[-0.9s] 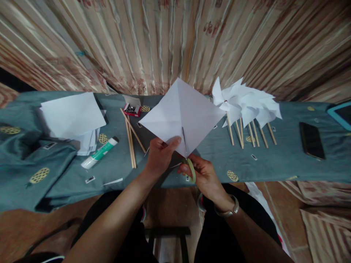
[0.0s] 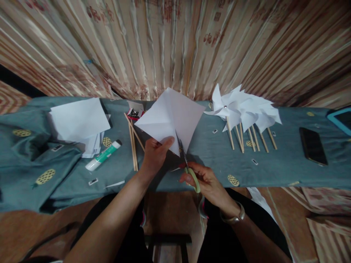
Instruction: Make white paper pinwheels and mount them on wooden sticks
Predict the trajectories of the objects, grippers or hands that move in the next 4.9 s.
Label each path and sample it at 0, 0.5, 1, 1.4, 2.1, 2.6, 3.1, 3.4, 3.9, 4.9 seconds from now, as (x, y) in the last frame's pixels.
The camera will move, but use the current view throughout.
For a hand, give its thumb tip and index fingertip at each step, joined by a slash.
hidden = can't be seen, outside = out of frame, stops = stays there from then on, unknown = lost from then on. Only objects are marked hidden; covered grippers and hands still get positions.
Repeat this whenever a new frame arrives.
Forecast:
creased white paper square: (171, 121) (175, 121) (198, 143) (210, 136) (188, 127) (167, 116) (174, 121) stops
scissors with light green handles: (187, 165) (219, 155) (233, 143) (238, 142) (217, 142) (195, 166) (195, 168) (194, 168) (193, 167) (191, 166)
left hand: (175, 138)/(174, 140) (171, 140)/(169, 144) (186, 152)/(187, 150) (185, 139)/(192, 143) (176, 129)/(175, 125) (152, 121)/(149, 111) (161, 124)/(159, 115) (161, 124)/(159, 116) (160, 124)/(156, 113) (159, 124)/(153, 113)
right hand: (183, 175)/(179, 172) (215, 164)/(208, 158) (219, 151)/(219, 146) (220, 147)/(225, 143) (206, 145)/(206, 143) (192, 178)/(185, 172) (189, 179)/(183, 173) (188, 179)/(183, 173) (187, 181)/(183, 173) (185, 182)/(183, 173)

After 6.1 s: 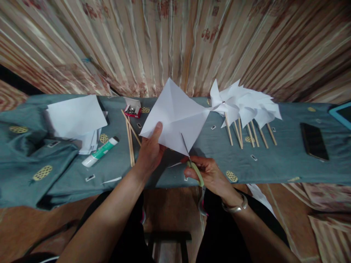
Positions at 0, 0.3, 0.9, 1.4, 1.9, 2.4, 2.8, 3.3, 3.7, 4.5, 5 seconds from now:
creased white paper square: (174, 120) (174, 120) (177, 122) (178, 122) (178, 122) (179, 123) (182, 124) (180, 124) (180, 125) (167, 118) (178, 135)
scissors with light green handles: (190, 159) (189, 159) (191, 159) (191, 159) (191, 159) (192, 159) (192, 159) (192, 160) (191, 160) (193, 173) (235, 146)
left hand: (161, 123)/(159, 117) (160, 123)/(157, 117) (163, 125)/(160, 118) (164, 125)/(161, 117) (165, 125)/(161, 118) (166, 125)/(164, 119) (169, 126)/(167, 121) (167, 126)/(165, 121) (167, 127)/(165, 121) (153, 120)/(152, 112) (168, 130)/(166, 128)
right hand: (181, 174)/(180, 166) (180, 175)/(181, 166) (182, 173)/(181, 166) (182, 173)/(184, 167) (181, 174)/(184, 166) (182, 173)/(181, 165) (183, 173)/(181, 165) (183, 172)/(183, 167) (181, 172)/(186, 169) (189, 194)/(189, 185) (224, 156)/(221, 149)

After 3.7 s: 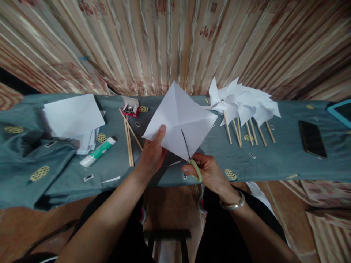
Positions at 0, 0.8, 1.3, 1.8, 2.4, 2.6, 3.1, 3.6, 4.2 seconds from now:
creased white paper square: (178, 123) (166, 117) (176, 134) (188, 153) (191, 129) (185, 130) (164, 114) (157, 111) (163, 115)
scissors with light green handles: (190, 159) (192, 171) (234, 145) (222, 147) (218, 137) (212, 138) (192, 150) (187, 164) (188, 161)
left hand: (165, 126)/(164, 120) (152, 119)/(150, 111) (167, 128)/(164, 127) (181, 142)/(179, 141) (191, 146)/(189, 143) (190, 144)/(184, 138) (170, 129)/(159, 114) (164, 124)/(154, 110) (170, 129)/(162, 121)
right hand: (180, 171)/(184, 168) (188, 192)/(188, 183) (223, 154)/(219, 147) (207, 156)/(208, 148) (203, 141)/(206, 135) (197, 142)/(200, 136) (180, 158)/(182, 150) (176, 176)/(178, 170) (179, 172)/(180, 169)

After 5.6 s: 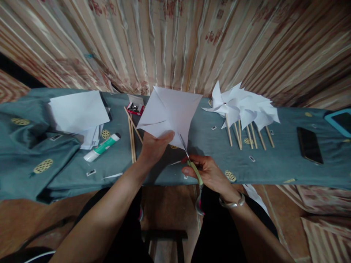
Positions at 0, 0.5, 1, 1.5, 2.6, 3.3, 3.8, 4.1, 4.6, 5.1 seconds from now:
creased white paper square: (169, 118) (169, 118) (168, 118) (174, 121) (174, 121) (178, 125) stops
left hand: (175, 132)/(171, 127) (174, 132)/(169, 128) (174, 131)/(169, 127) (178, 136)/(172, 129) (178, 136)/(173, 131) (180, 140)/(177, 134) stops

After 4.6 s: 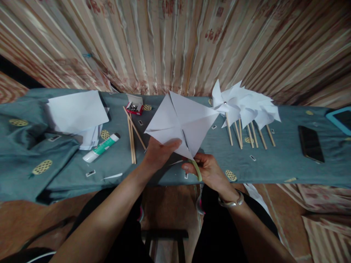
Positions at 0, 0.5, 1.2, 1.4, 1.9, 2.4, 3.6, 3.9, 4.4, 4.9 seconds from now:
creased white paper square: (179, 124) (179, 124) (179, 125) (179, 125) (173, 122) (173, 123) (200, 143) (201, 143) (202, 139) (206, 135)
scissors with light green handles: (192, 157) (192, 157) (193, 158) (192, 158) (191, 161) (226, 148) (233, 137) (233, 136) (235, 134) (239, 132)
left hand: (181, 140)/(177, 134) (181, 141)/(176, 133) (181, 142)/(176, 135) (181, 141)/(177, 135) (176, 136)/(171, 127) (176, 137)/(169, 125) (193, 154)/(189, 149) (191, 153)/(189, 146) (189, 149)/(188, 140) (189, 147)/(187, 133)
right hand: (180, 168)/(178, 163) (180, 169)/(179, 164) (180, 169)/(183, 167) (180, 169)/(183, 167) (181, 176)/(183, 169) (220, 154)/(213, 152) (213, 143)/(217, 141) (215, 142)/(218, 140) (217, 141)/(219, 136) (219, 137)/(223, 133)

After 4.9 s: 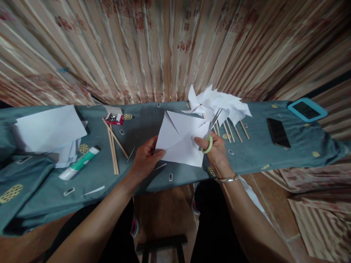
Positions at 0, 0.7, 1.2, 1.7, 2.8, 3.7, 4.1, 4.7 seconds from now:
creased white paper square: (182, 138) (178, 138) (179, 138) (176, 131) (151, 125) stops
scissors with light green handles: (209, 132) (205, 132) (205, 132) (204, 130) (177, 167) stops
left hand: (168, 152)/(166, 138) (165, 152)/(166, 138) (159, 155)/(154, 133) (179, 150)/(173, 145) (157, 137)/(148, 124) stops
right hand: (193, 139)/(198, 135) (190, 139)/(194, 135) (190, 139)/(194, 134) (188, 134)/(191, 132) (171, 179)/(167, 173) (171, 179)/(168, 174) (171, 178)/(169, 174) (169, 181)/(170, 173)

